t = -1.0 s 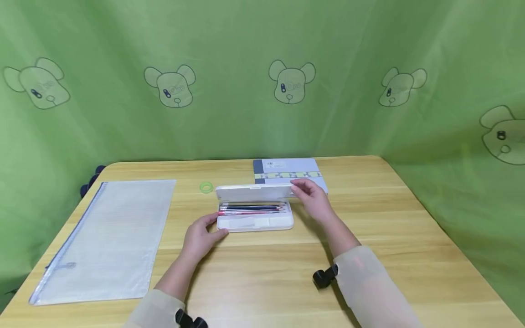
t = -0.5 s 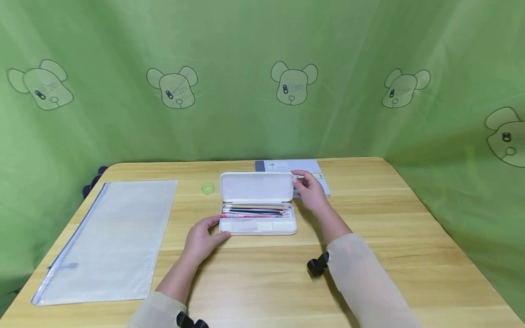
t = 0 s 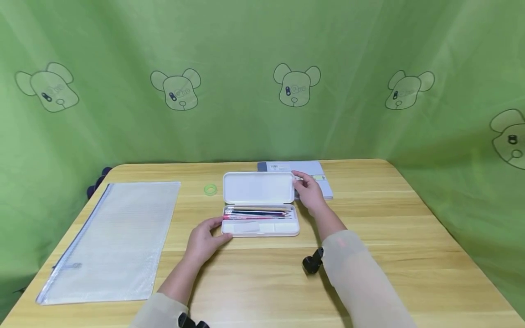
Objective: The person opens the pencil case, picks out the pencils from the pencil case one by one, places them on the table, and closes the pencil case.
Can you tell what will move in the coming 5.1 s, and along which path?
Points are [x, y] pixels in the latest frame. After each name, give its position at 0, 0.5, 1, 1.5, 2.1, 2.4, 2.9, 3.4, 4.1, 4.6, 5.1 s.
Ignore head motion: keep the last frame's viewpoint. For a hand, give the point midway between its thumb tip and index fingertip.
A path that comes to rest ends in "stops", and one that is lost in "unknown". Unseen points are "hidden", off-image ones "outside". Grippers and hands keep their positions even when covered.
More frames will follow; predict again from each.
yellow pencil: [260, 210] [260, 210] [260, 210] [260, 210] [260, 210] [261, 210] [262, 210] [274, 205] [328, 211] [347, 214] [351, 215]
right hand: [305, 176] [307, 176] [312, 181] [298, 203] [293, 211] [292, 212] [292, 211] [305, 210] [356, 218] [375, 219] [378, 219]

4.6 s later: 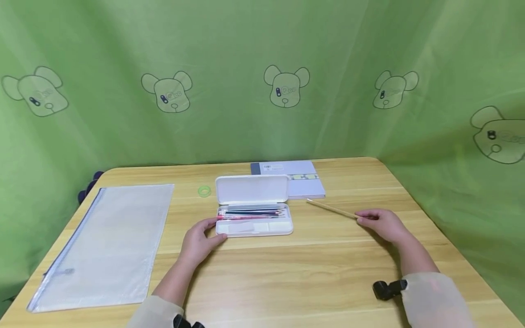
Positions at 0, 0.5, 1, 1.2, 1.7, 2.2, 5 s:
dark blue pencil: [253, 212] [253, 212] [253, 212] [253, 212] [253, 212] [255, 212] [330, 211]
right hand: [367, 216] [369, 215] [367, 209] [354, 206] [318, 205] [291, 208] [362, 215]

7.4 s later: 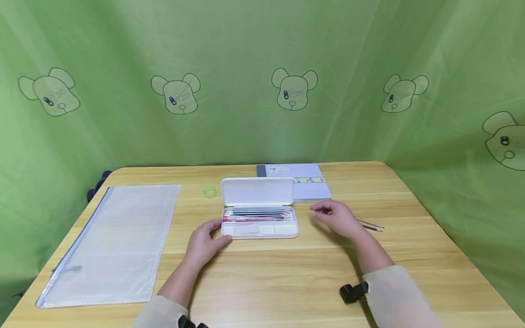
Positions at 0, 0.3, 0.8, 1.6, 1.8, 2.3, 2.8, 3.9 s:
dark navy pencil: [259, 213] [259, 213] [259, 213] [260, 213] [261, 214] [261, 214] [275, 208] [342, 219]
right hand: [324, 211] [309, 210] [293, 212] [290, 213] [291, 215] [292, 213] [309, 211] [374, 225]

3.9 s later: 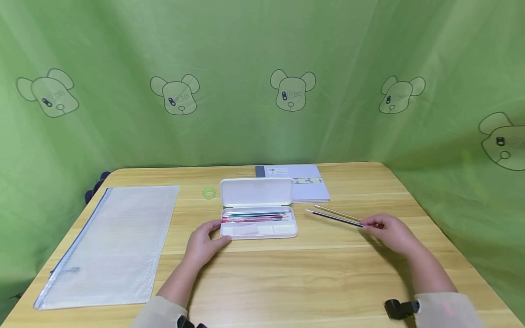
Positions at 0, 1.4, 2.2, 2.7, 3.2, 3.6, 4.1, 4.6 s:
dark navy pencil: [340, 220] [349, 228] stops
right hand: [373, 225] [372, 228] [321, 213] [298, 212] [292, 213] stops

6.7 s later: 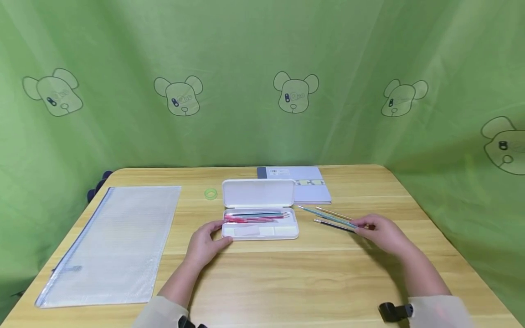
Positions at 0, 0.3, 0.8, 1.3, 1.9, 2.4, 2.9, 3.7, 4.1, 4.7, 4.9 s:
teal striped pencil: [331, 218] [345, 227] [348, 233] stops
right hand: [363, 226] [375, 234] [379, 239] [379, 239] [363, 229] [330, 216] [301, 213] [291, 217] stops

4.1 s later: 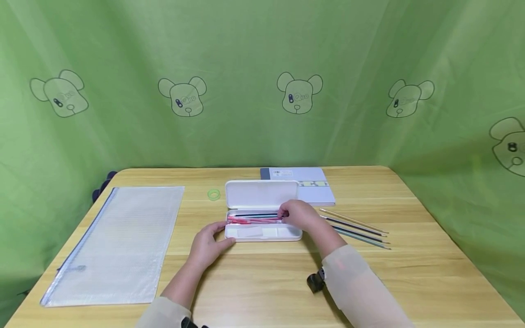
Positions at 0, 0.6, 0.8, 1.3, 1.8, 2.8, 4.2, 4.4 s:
red striped pencil: [262, 219] [261, 219] [261, 219] [262, 217] [269, 213] [315, 218] [352, 240] [352, 240]
right hand: [294, 220] [294, 220] [293, 220] [295, 216] [301, 214] [347, 224] [385, 246] [385, 247]

